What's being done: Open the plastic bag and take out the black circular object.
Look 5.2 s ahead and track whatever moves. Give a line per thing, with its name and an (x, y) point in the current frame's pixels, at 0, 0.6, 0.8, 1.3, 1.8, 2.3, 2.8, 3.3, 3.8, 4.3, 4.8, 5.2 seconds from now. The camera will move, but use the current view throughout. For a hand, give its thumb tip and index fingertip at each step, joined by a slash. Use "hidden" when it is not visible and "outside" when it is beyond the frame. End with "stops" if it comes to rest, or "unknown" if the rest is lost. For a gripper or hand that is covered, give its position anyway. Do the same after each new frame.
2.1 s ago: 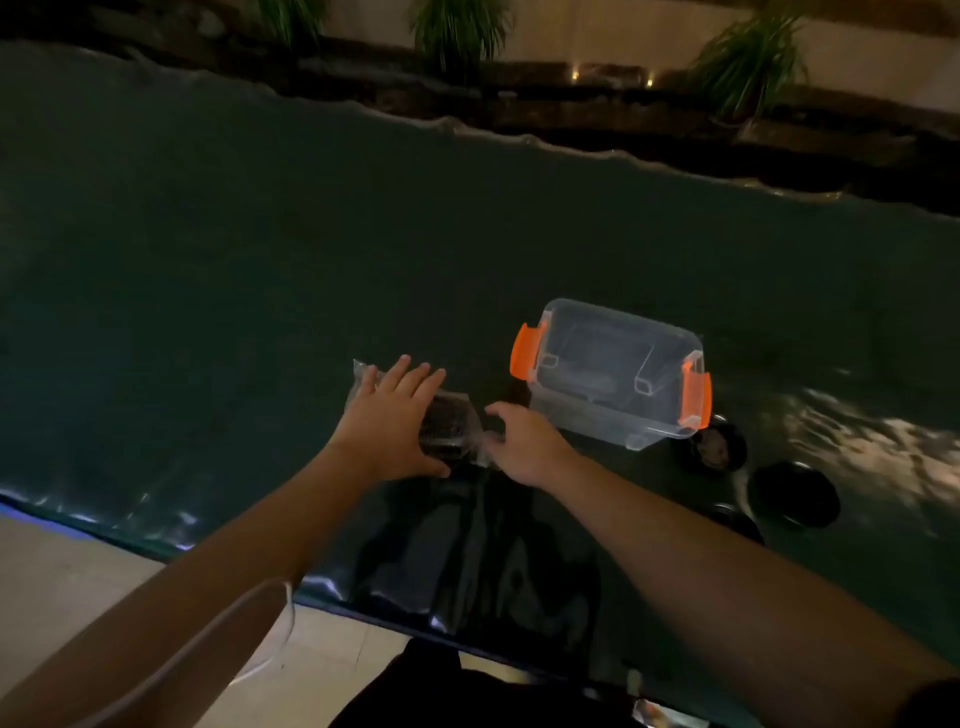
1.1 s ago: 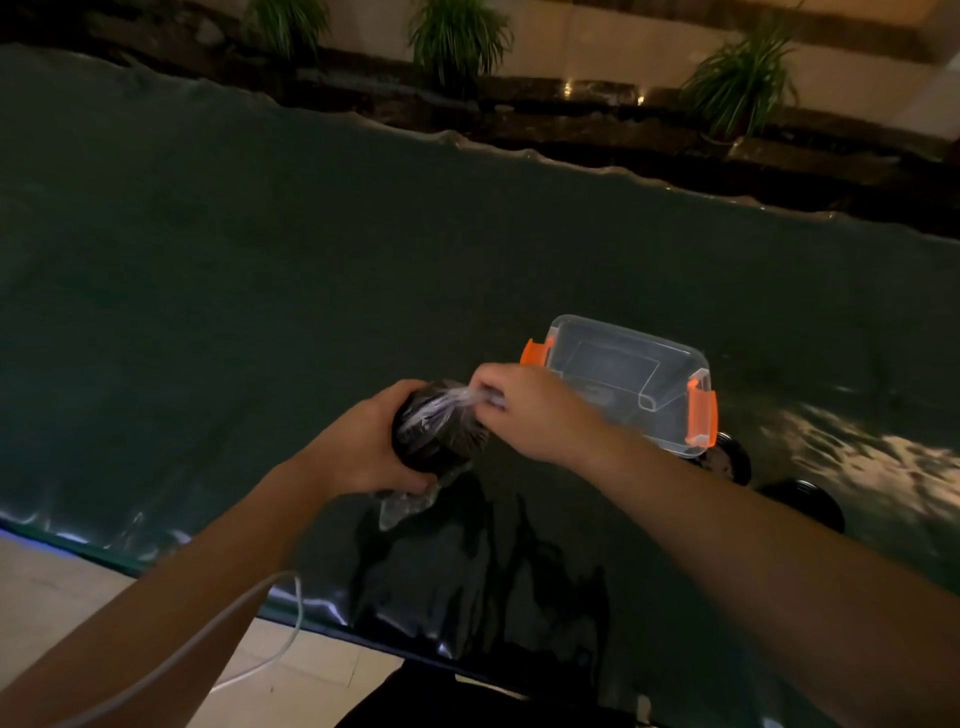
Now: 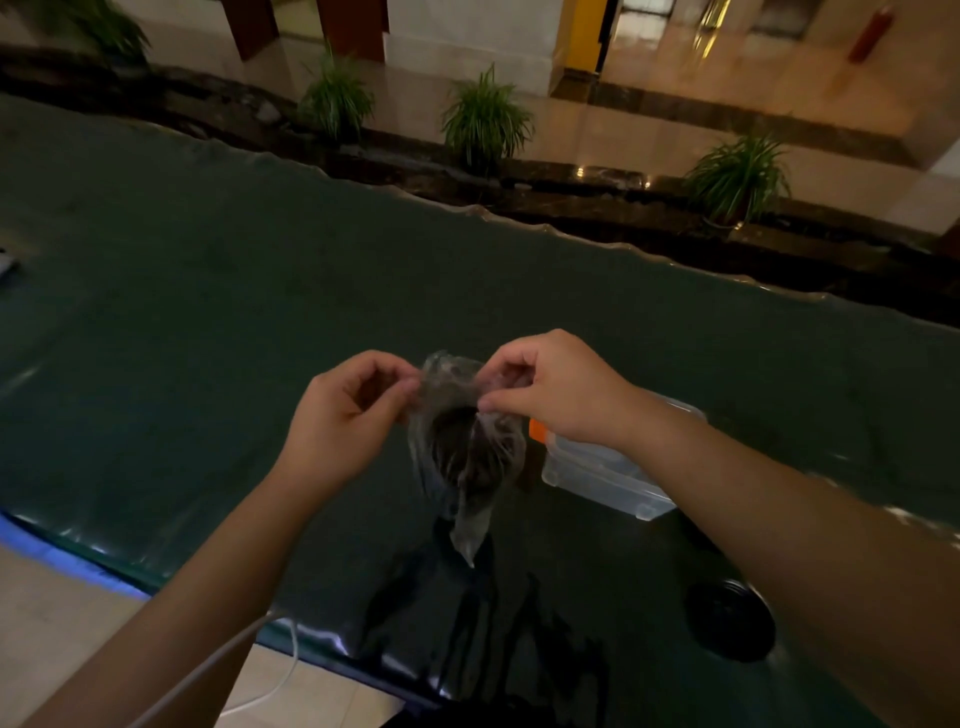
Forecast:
clear plastic bag: (466, 447) (469, 475) (472, 484) (473, 516) (491, 511) (518, 518) (535, 519) (529, 512) (542, 548) (549, 564) (549, 563) (535, 560)
long stack of black dishes: (471, 453) (467, 471) (470, 486) (472, 517) (479, 532) (496, 549) (539, 555) (545, 572) (527, 552) (535, 575) (538, 574) (528, 565)
left hand: (408, 384)/(418, 383) (417, 437)/(425, 443) (432, 434)/(414, 455) (408, 489)/(456, 468) (467, 589)/(481, 428) (501, 608)/(499, 438) (570, 636)/(553, 477) (597, 634)/(616, 577) (480, 505)/(485, 518) (501, 540)/(507, 547) (487, 539)/(494, 549) (475, 528)/(486, 539)
right hand: (479, 406)/(473, 391) (491, 420)/(512, 430) (496, 412)/(510, 436) (510, 446)/(486, 461) (538, 486)/(523, 460) (501, 584)/(487, 598) (528, 574)/(540, 545) (548, 549)/(541, 556) (566, 550)/(572, 550) (535, 527)/(599, 535) (555, 558)/(573, 524) (553, 548)/(540, 515)

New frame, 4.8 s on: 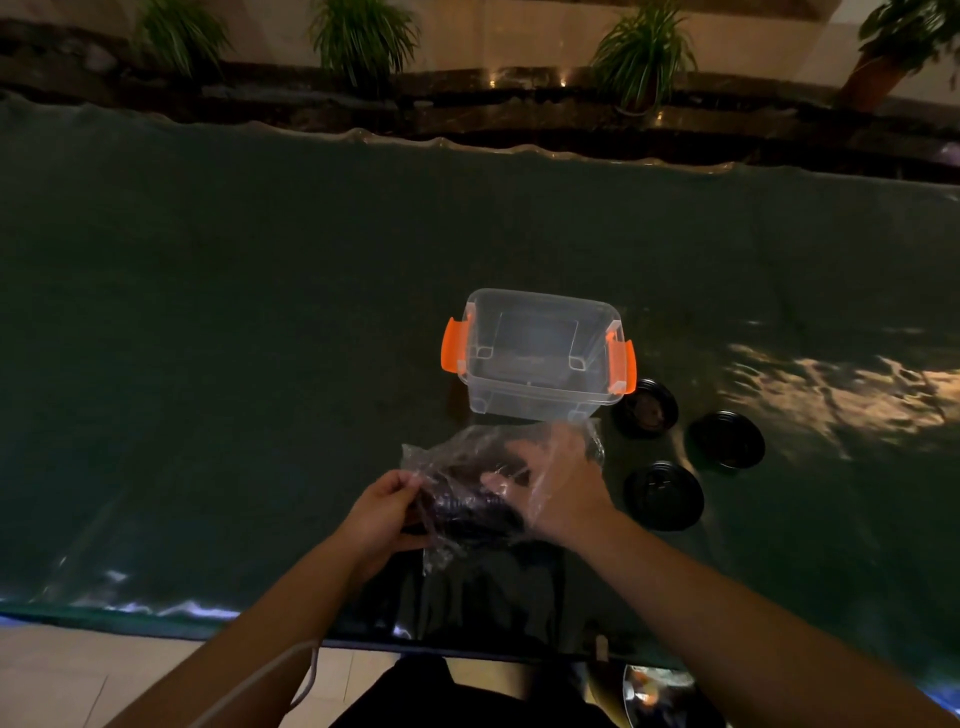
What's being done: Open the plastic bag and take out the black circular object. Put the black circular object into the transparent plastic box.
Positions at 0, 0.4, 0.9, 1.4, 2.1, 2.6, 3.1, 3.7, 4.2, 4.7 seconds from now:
clear plastic bag: (487, 488) (473, 488) (468, 485) (426, 473) (396, 446) stops
long stack of black dishes: (473, 503) (461, 496) (452, 490) (475, 503) (505, 502) (530, 493) (535, 485) (532, 484) (544, 485) (570, 481)
left hand: (418, 481)/(427, 490) (405, 474)/(418, 482) (403, 456)/(417, 464) (349, 444)/(358, 453) (378, 439)/(349, 409) (523, 493)/(486, 454) (569, 515)/(483, 452) (561, 504)/(468, 453) (554, 477)/(500, 481) (551, 473)/(516, 486)
right hand: (482, 484)/(500, 446) (479, 475)/(465, 446) (457, 491)/(422, 450) (489, 545)/(444, 467) (505, 545)/(465, 464) (587, 489)/(581, 453) (585, 544)/(602, 538) (563, 515)/(594, 499) (558, 497)/(573, 482) (579, 497)/(598, 471)

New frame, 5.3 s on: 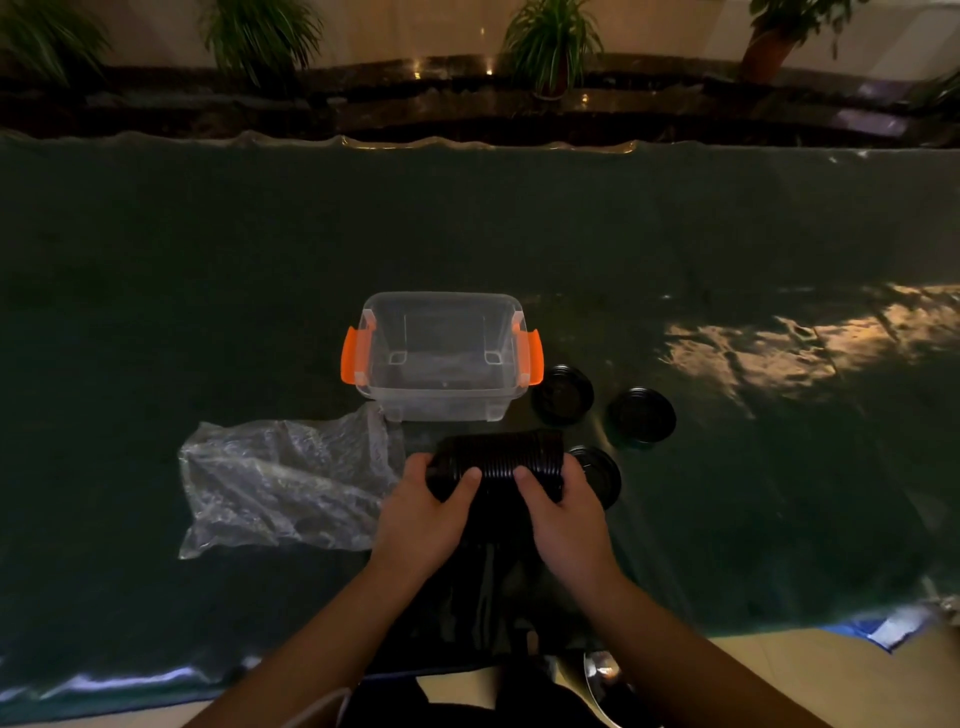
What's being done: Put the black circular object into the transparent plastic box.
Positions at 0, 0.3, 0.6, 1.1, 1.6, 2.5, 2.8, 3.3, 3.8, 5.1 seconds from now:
long stack of black dishes: (497, 465) (491, 400) (444, 314) (435, 333) (430, 363) (411, 376) (414, 375) (436, 376) stops
small black dish: (641, 416) (641, 416) (641, 416) (641, 416) (641, 416) (641, 416) (641, 416) (640, 415) (640, 413) (572, 495)
small black dish: (597, 476) (597, 476) (597, 476) (597, 476) (597, 476) (597, 476) (597, 476) (597, 476) (607, 468) (581, 501)
left hand: (474, 466)/(446, 459) (461, 399)/(434, 382) (423, 317)/(395, 308) (416, 320)/(388, 330) (409, 343)/(392, 335) (354, 335)/(327, 356) (356, 319)/(324, 315) (423, 308)/(401, 285) (628, 462)/(604, 403) (536, 438)/(549, 457)
right hand: (521, 470)/(524, 460) (515, 398)/(522, 388) (471, 318)/(482, 300) (461, 322)/(476, 320) (454, 359)/(481, 348) (442, 362)/(451, 371) (445, 330)/(461, 361) (515, 271)/(511, 304) (633, 395)/(652, 374) (607, 470)/(601, 468)

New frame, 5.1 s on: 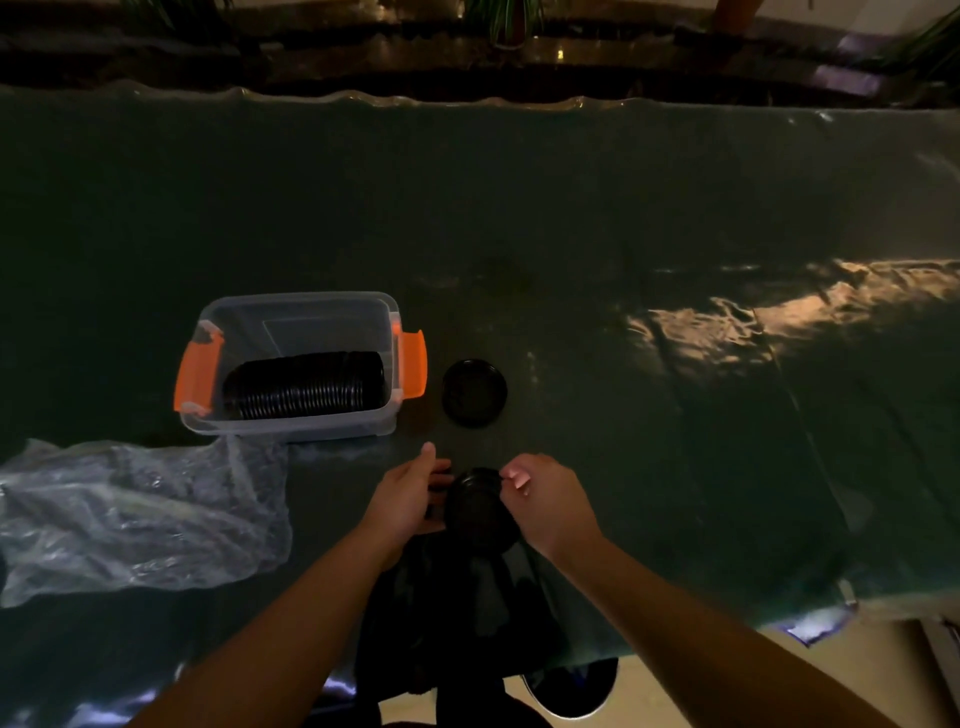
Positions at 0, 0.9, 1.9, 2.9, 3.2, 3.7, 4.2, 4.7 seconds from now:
long stack of black dishes: (306, 386) (306, 386) (306, 386) (306, 386) (306, 386) (263, 382) (292, 384) (310, 391)
small black dish: (482, 504) (479, 511) (473, 507) (411, 394) (348, 353) (326, 357) (323, 354) hidden
small black dish: (474, 392) (481, 401) (477, 496) (409, 393) (355, 352) (340, 358) (336, 360) hidden
small black dish: (480, 518) (483, 520) (475, 517) (441, 386) (380, 346) (360, 347) (354, 343) hidden
left hand: (433, 447)/(452, 466) (450, 511)/(452, 479) (453, 510)/(448, 482) (336, 432)/(322, 406) (280, 392)/(267, 363) (337, 394)/(363, 366) (318, 392)/(342, 368) (295, 361)/(300, 333)
right hand: (510, 482)/(505, 478) (518, 399)/(508, 393) (459, 557)/(472, 530) (428, 403)/(430, 411) (363, 346)/(366, 357) (353, 359)/(353, 368) (353, 361)/(355, 371) (376, 383)/(375, 388)

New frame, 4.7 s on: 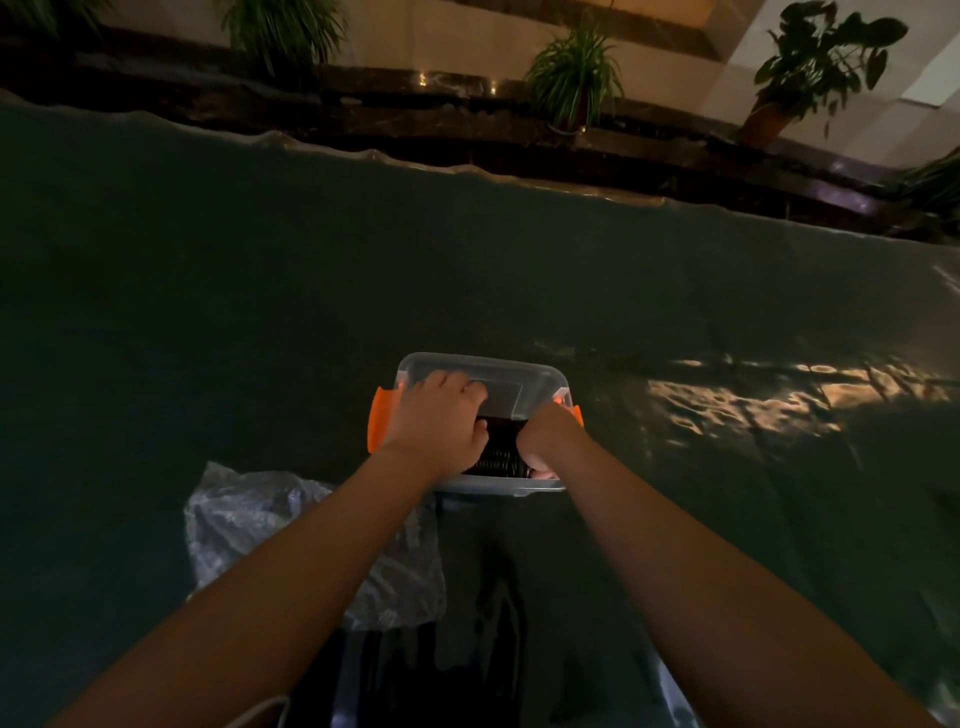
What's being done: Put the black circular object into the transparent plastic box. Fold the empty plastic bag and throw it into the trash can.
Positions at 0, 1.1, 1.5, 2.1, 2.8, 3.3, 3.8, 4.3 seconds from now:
clear plastic bag: (285, 533) (285, 533) (285, 533) (308, 554) (173, 635) (242, 591) (241, 575) (201, 551)
left hand: (486, 420)/(482, 393) (434, 424)/(393, 374) (366, 501)/(321, 446) (215, 554)/(217, 577) (133, 545)/(109, 532) (221, 541)/(213, 555) (203, 553)/(214, 558) (128, 561)/(142, 530)
right hand: (538, 446)/(537, 450) (556, 415)/(553, 401) (485, 524)/(491, 478) (397, 514)/(396, 525) (289, 484)/(306, 478) (325, 552)/(320, 566) (294, 557)/(300, 557) (303, 530)/(278, 500)

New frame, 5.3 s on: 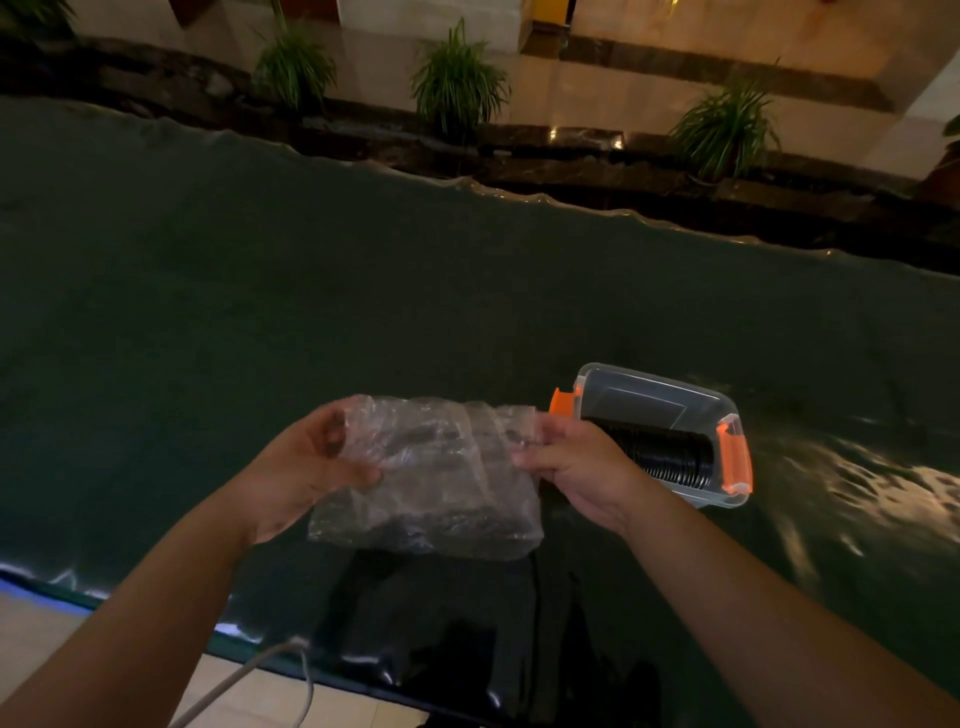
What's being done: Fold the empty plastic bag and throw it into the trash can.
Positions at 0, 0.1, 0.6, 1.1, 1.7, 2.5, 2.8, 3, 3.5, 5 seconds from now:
clear plastic bag: (435, 477) (440, 484) (476, 504) (478, 463) (486, 512) (526, 490) (637, 552) (760, 627) outside outside
left hand: (379, 485)/(387, 433) (381, 500)/(394, 463) (455, 488)/(458, 478) (445, 467)/(452, 441) (463, 512)/(449, 470) (504, 473)/(513, 462) (619, 534)/(618, 519) (758, 642)/(788, 591) outside outside
right hand: (512, 463)/(504, 436) (514, 457)/(500, 450) (536, 378)/(476, 422) (509, 478)/(494, 460) (499, 505)/(510, 469) (537, 483)/(522, 458) (671, 521)/(645, 522) (762, 660)/(794, 626) outside outside

